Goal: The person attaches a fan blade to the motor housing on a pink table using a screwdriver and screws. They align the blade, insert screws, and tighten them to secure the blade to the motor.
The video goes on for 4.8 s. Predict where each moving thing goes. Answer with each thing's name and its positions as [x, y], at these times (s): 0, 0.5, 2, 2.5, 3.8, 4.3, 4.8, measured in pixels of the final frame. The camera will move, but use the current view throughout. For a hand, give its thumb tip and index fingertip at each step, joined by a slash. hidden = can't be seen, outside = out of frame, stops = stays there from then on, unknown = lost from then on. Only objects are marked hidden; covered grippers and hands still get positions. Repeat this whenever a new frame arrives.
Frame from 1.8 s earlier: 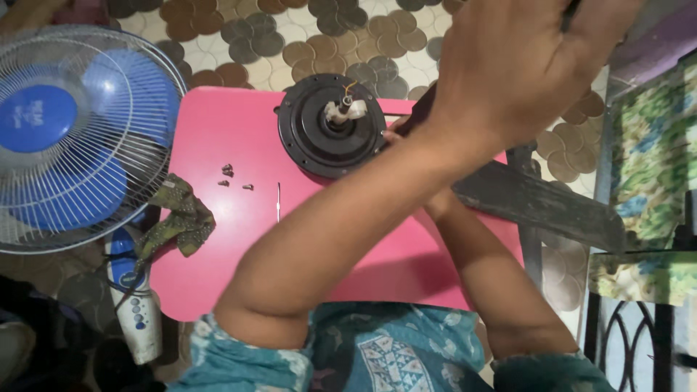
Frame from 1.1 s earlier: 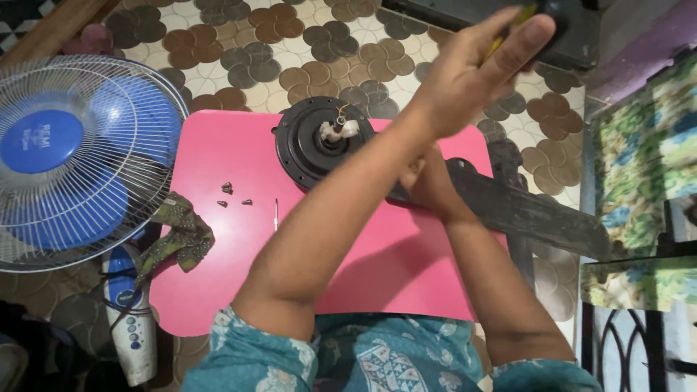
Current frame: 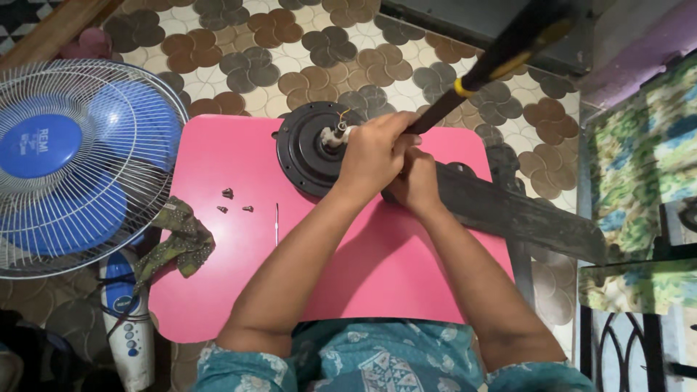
long metal tool with black and yellow handle: [455, 95] [474, 117] [540, 163] [548, 162] [525, 135] [532, 142] [528, 151]
black fan blade: [506, 213] [501, 208] [406, 166] stops
left hand: [415, 139]/[414, 123] [416, 144]/[422, 125] [379, 165]/[378, 160] [381, 191]/[360, 132] [368, 193]/[333, 116] [369, 193]/[334, 117] [374, 166]/[358, 137]
right hand: [387, 170]/[393, 159] [381, 160]/[388, 153] [391, 175]/[392, 164] [421, 181]/[409, 161] [405, 182]/[397, 167] [400, 179]/[403, 171] [395, 182]/[401, 173]

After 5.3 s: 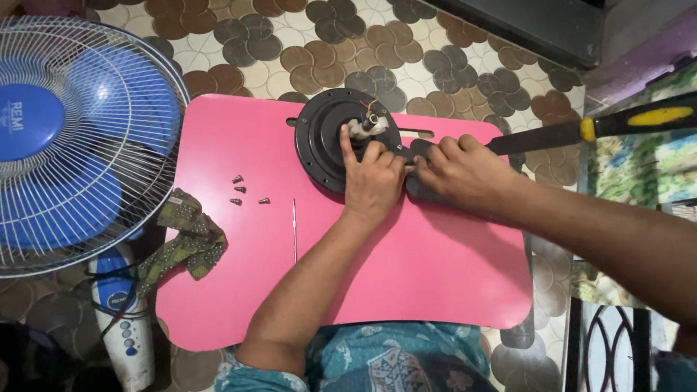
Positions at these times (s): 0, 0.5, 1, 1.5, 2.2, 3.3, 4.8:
long metal tool with black and yellow handle: [566, 134] [562, 163] [566, 159] [556, 196] [563, 132] [566, 124] [571, 158]
left hand: [405, 166]/[397, 166] [373, 146]/[358, 109] [371, 147]/[360, 120] [370, 146]/[356, 121] [368, 144]/[355, 123] [372, 143]/[356, 114] [377, 150]/[354, 102]
right hand: [440, 179]/[424, 163] [427, 164]/[434, 163] [430, 160]/[429, 156] [428, 166]/[430, 153] [423, 155]/[430, 149] [434, 162]/[432, 151] [428, 169]/[435, 170]

